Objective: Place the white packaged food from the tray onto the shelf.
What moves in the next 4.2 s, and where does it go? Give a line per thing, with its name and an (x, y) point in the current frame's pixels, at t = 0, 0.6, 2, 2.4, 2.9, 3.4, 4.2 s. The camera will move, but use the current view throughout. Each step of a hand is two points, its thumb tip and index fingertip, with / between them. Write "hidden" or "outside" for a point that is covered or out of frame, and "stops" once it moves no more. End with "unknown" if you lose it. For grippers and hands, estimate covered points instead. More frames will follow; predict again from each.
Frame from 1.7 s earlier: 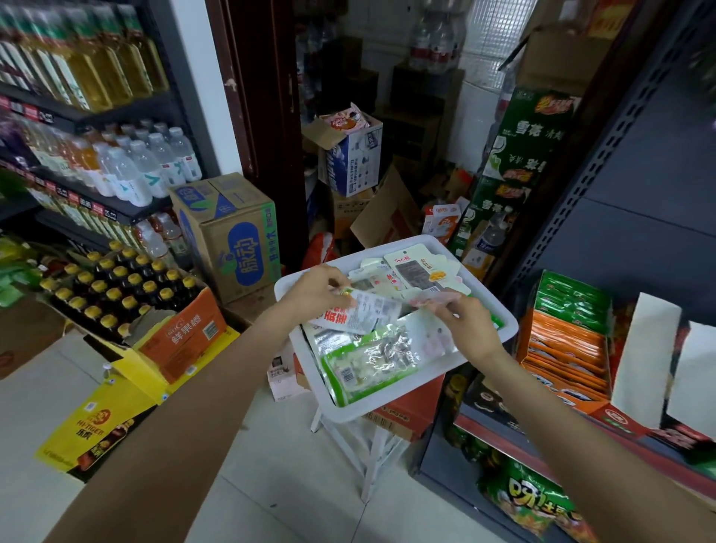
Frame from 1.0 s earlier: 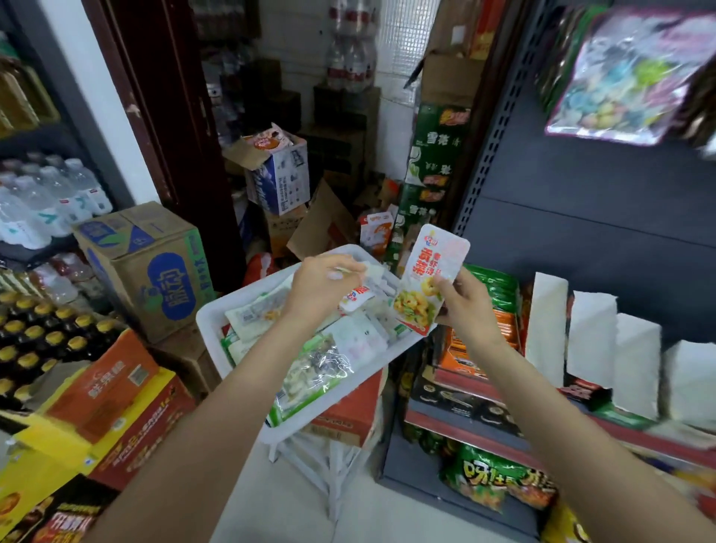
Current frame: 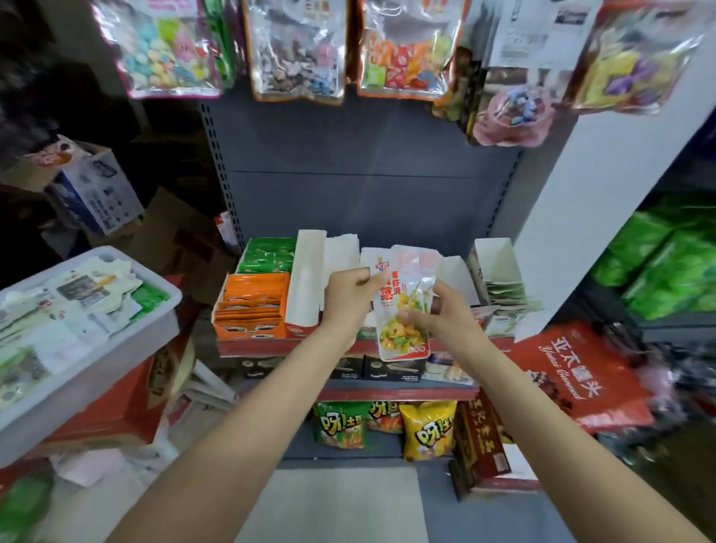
white and red vegetable snack packet: (416, 286) (481, 258) hidden hidden hidden hidden hidden
white and red vegetable snack packet: (399, 316) (477, 263) hidden hidden hidden hidden hidden
green-edged clear snack packet: (31, 360) (31, 360) (31, 360) (31, 360) (31, 360) (48, 349) (66, 305)
left hand: (394, 266)/(378, 295) (472, 256)/(468, 258) (380, 252)/(389, 245) (143, 305)/(154, 298) (65, 368)/(46, 325) (52, 360)/(40, 313) (59, 309)/(62, 297)
right hand: (398, 312)/(400, 292) (477, 270)/(491, 280) (401, 254)/(390, 248) (193, 302)/(182, 287) (75, 325)/(84, 312) (71, 309)/(76, 305) (106, 261)/(101, 265)

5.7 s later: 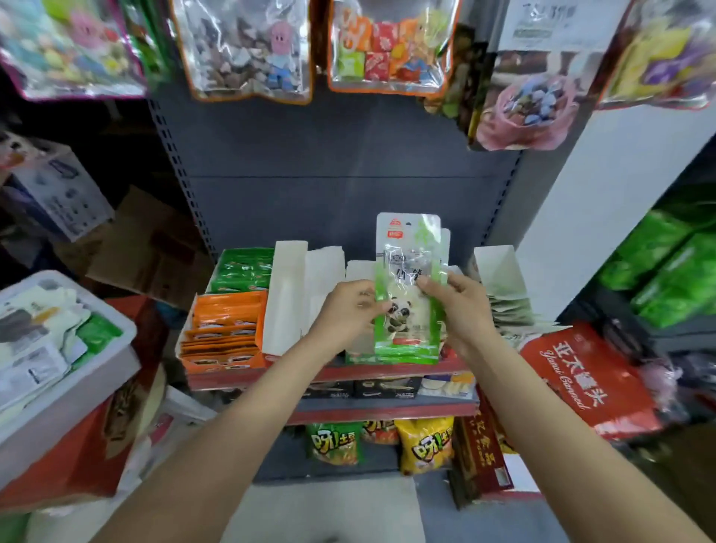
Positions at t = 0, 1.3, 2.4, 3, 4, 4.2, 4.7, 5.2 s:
green-edged clear snack packet: (407, 289) (526, 273) hidden hidden hidden hidden hidden hidden
white and red vegetable snack packet: (25, 375) (25, 375) (25, 375) (25, 375) outside outside (115, 294) (380, 285)
white enoki mushroom packet: outside outside outside outside outside outside (91, 300) (324, 301)
left hand: (388, 301)/(380, 304) (512, 271)/(510, 269) (339, 281)/(344, 274) outside outside outside (15, 295)/(31, 305) (308, 284)/(307, 274)
right hand: (416, 281)/(416, 278) (531, 268)/(522, 262) (368, 279)/(352, 274) (52, 370)/(41, 346) (20, 366)/(18, 361) (22, 343)/(24, 352) (115, 296)/(101, 297) (383, 292)/(371, 290)

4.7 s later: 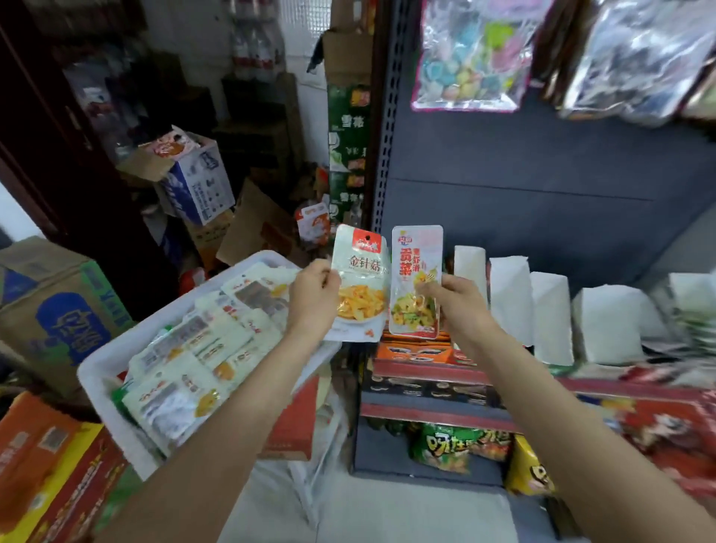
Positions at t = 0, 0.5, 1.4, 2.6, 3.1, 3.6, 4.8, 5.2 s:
white and red vegetable snack packet: (416, 281) (666, 302) outside (688, 313) hidden hidden hidden hidden
white enoki mushroom packet: (359, 283) (625, 313) (676, 337) hidden hidden hidden hidden hidden
white enoki mushroom packet: (185, 336) (185, 336) (185, 336) (185, 336) (185, 336) (185, 336) (226, 315) (218, 289)
left hand: (330, 272)/(337, 282) (580, 293)/(582, 283) (627, 336)/(624, 334) (666, 306)/(670, 304) (660, 295)/(654, 289) (407, 316)/(405, 313) (223, 341)/(223, 330) (222, 289)/(225, 283)
right hand: (418, 282)/(409, 283) (664, 309)/(654, 306) outside (697, 308)/(682, 303) (690, 302)/(669, 297) (451, 318)/(432, 310) (257, 334)/(258, 323) (266, 290)/(276, 272)

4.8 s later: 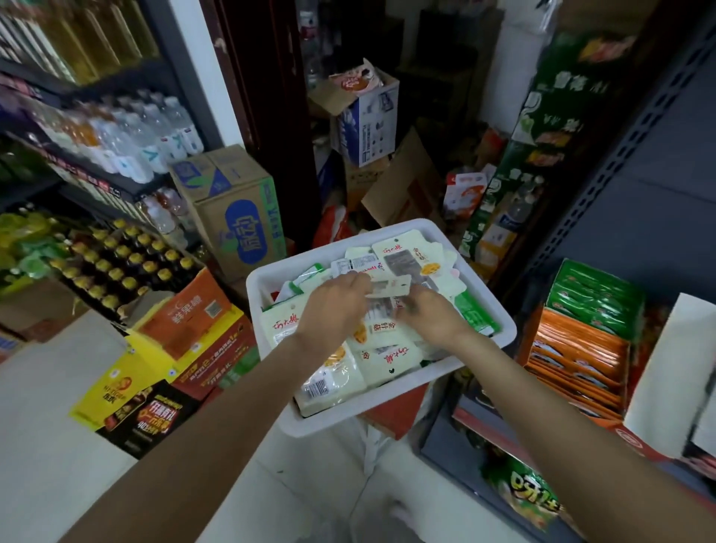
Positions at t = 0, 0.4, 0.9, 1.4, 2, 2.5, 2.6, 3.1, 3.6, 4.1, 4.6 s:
white enoki mushroom packet: (380, 290) (394, 268) (594, 368) outside outside outside outside outside hidden hidden hidden
white enoki mushroom packet: (322, 369) (322, 369) (322, 369) (322, 369) (322, 369) (322, 369) (322, 369) (322, 369) (322, 369) (322, 369) (332, 348)
left hand: (361, 304)/(363, 294) (381, 258)/(387, 253) (552, 311)/(560, 320) outside outside outside outside outside outside (380, 346)/(368, 321) (367, 374)/(335, 309)
right hand: (392, 309)/(393, 295) (421, 272)/(436, 254) (631, 335)/(620, 336) outside outside outside outside outside outside (462, 361)/(451, 327) (382, 353)/(397, 301)

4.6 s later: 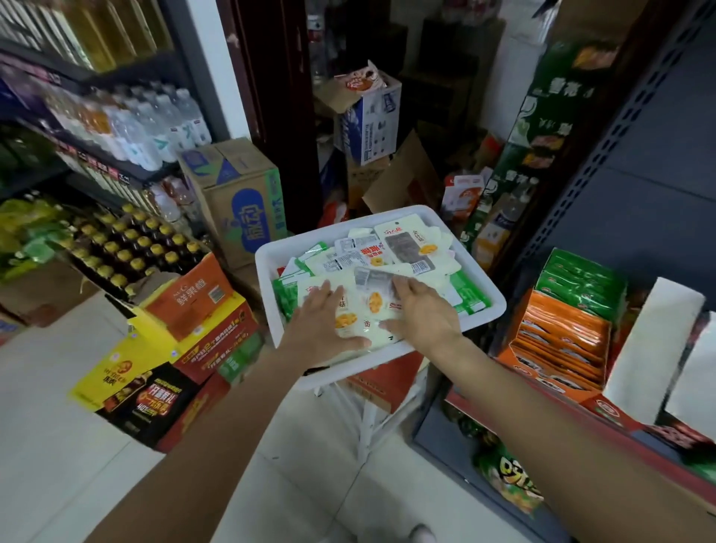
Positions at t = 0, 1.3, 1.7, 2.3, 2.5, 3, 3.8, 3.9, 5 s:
white enoki mushroom packet: (336, 313) (496, 307) outside outside outside outside outside outside hidden
left hand: (367, 339)/(339, 281) (481, 289)/(495, 281) outside outside outside outside outside outside (600, 320)/(594, 313)
right hand: (381, 321)/(397, 274) (519, 282)/(570, 254) outside outside outside outside outside outside (658, 346)/(637, 314)

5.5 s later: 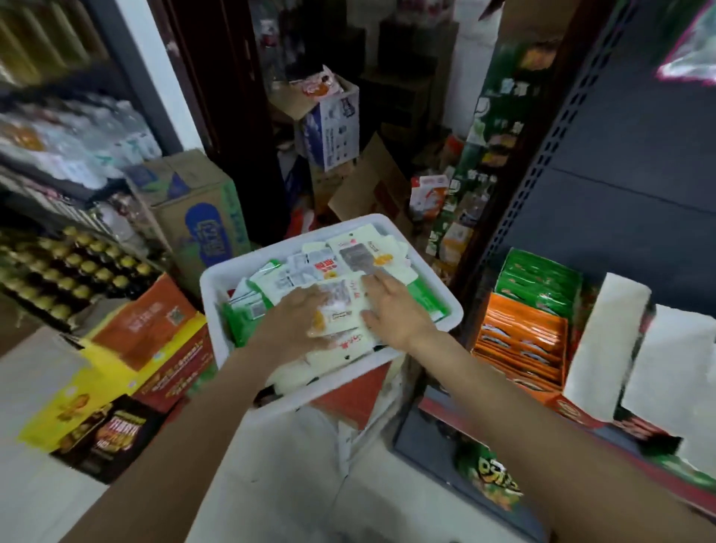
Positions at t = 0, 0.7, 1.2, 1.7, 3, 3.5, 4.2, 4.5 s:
white enoki mushroom packet: (333, 305) (305, 286) (295, 256) (434, 271) outside outside outside hidden
white enoki mushroom packet: (361, 255) (348, 276) (358, 241) (436, 262) outside outside outside hidden
left hand: (336, 337)/(327, 288) (282, 283)/(287, 280) (275, 243)/(288, 265) (422, 272)/(429, 256) outside outside outside outside
right hand: (362, 307)/(365, 271) (359, 305)/(368, 288) (393, 261)/(382, 264) (449, 294)/(476, 283) outside outside outside outside

